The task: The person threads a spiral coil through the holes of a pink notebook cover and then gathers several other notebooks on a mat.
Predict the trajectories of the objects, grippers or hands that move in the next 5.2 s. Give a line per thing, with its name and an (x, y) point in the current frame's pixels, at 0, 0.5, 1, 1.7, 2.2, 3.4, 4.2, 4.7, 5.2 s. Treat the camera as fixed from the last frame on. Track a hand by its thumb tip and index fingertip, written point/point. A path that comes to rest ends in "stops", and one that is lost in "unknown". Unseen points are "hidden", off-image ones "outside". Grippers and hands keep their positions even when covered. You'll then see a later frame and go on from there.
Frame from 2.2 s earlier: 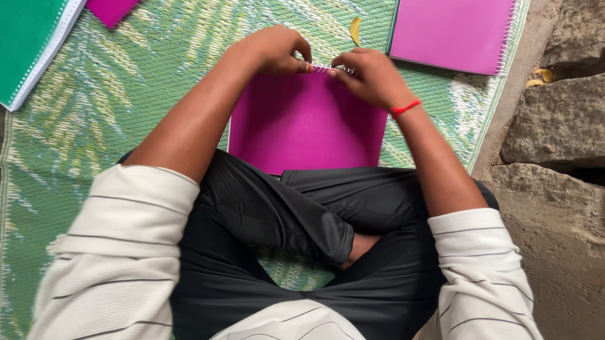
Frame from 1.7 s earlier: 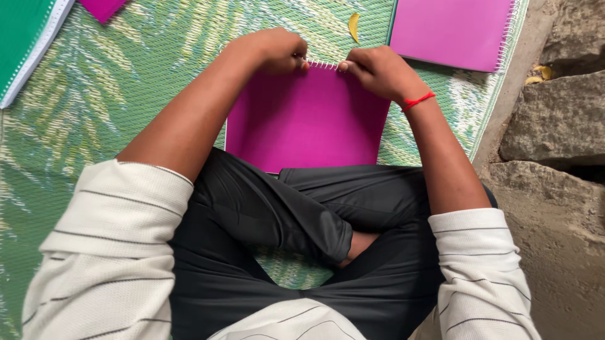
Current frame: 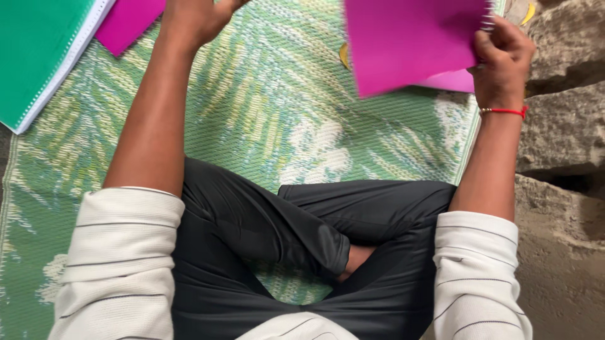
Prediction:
pink spiral-bound notebook: (416, 33) (447, 15) (443, 24) (442, 30) (450, 24) stops
green-covered unbound notebook: (40, 52) (40, 52) (40, 52) (40, 52) (40, 52) outside outside hidden hidden
right hand: (477, 34)/(478, 16) (489, 53)/(490, 43) (487, 62)/(487, 52) (483, 64)/(494, 56) (416, 52)/(427, 27) (286, 183)/(280, 162) (287, 185)/(279, 164) (297, 181)/(287, 161) (244, 162)/(255, 99)

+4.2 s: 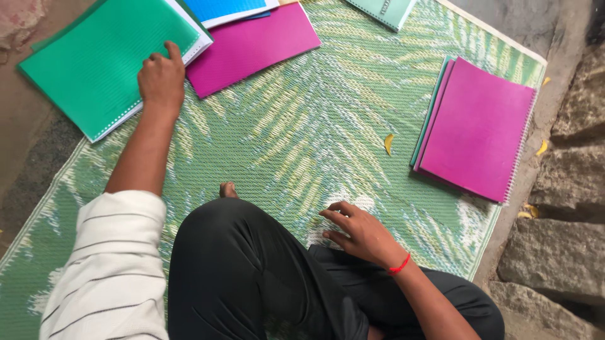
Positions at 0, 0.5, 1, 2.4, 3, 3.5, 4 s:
green-covered unbound notebook: (112, 64) hidden hidden (435, 173) (442, 169) (440, 151) (447, 143)
left hand: (170, 72)/(164, 48) (118, 14)/(123, 17) unknown
right hand: (325, 236)/(321, 214) (334, 233)/(329, 213) (326, 211)/(363, 167) (454, 174)/(452, 162) (424, 163)/(436, 152) (442, 161)/(452, 147) (452, 155)/(450, 153)

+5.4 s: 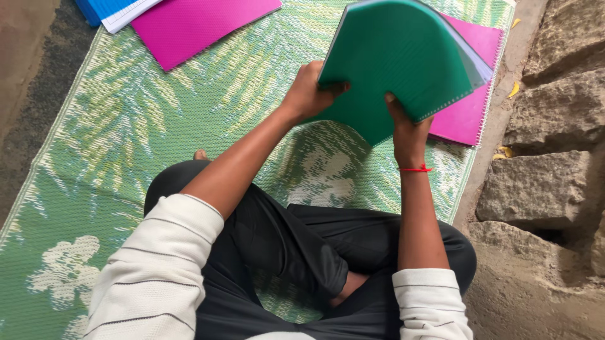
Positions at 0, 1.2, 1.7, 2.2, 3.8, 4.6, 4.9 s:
green-covered unbound notebook: (392, 71) (395, 66) (383, 59) (384, 58) (354, 121) stops
left hand: (346, 85)/(346, 77) (337, 90)/(337, 69) outside outside (74, 19)/outside (80, 26)/(56, 13) unknown
right hand: (390, 96)/(402, 85) (385, 95)/(391, 93) (385, 95)/(390, 98) (391, 92)/(396, 94) (373, 131)/(374, 128) stops

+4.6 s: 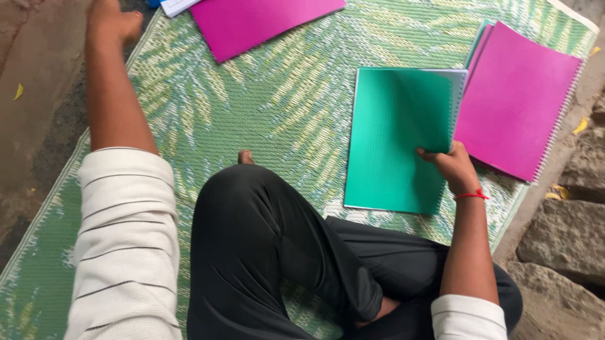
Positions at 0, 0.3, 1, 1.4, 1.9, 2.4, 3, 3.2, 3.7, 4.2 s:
green-covered unbound notebook: (402, 140) (397, 138) (400, 140) (400, 143) (412, 156) (420, 160) (423, 162) (424, 165) (478, 139) (471, 131)
white spiral coil: hidden hidden hidden hidden outside outside outside outside (349, 109) hidden
right hand: (419, 152)/(421, 148) (418, 152)/(420, 148) (419, 152)/(422, 150) (420, 154)/(423, 152) (433, 162)/(436, 159) (435, 169)/(441, 158) (443, 175)/(443, 167) (445, 179)/(445, 164) (480, 177)/(495, 153) (460, 168)/(473, 149)

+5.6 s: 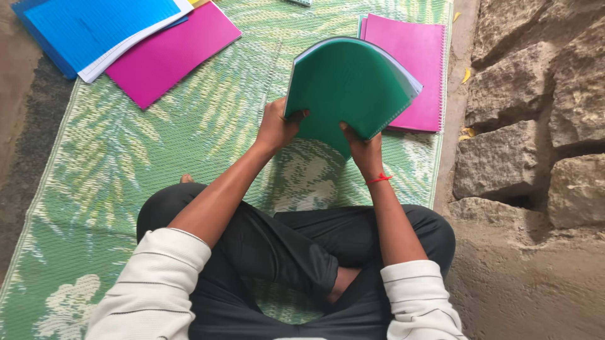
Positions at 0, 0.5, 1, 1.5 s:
green-covered unbound notebook: (345, 94) (309, 55) (298, 56) (325, 92)
left hand: (303, 111)/(306, 107) (293, 86)/(290, 81) (288, 87)/(284, 80) (224, 56)/(243, 55)
right hand: (342, 125)/(347, 116) (427, 132)/(391, 99) (340, 121)/(335, 117) (382, 126)/(382, 121)

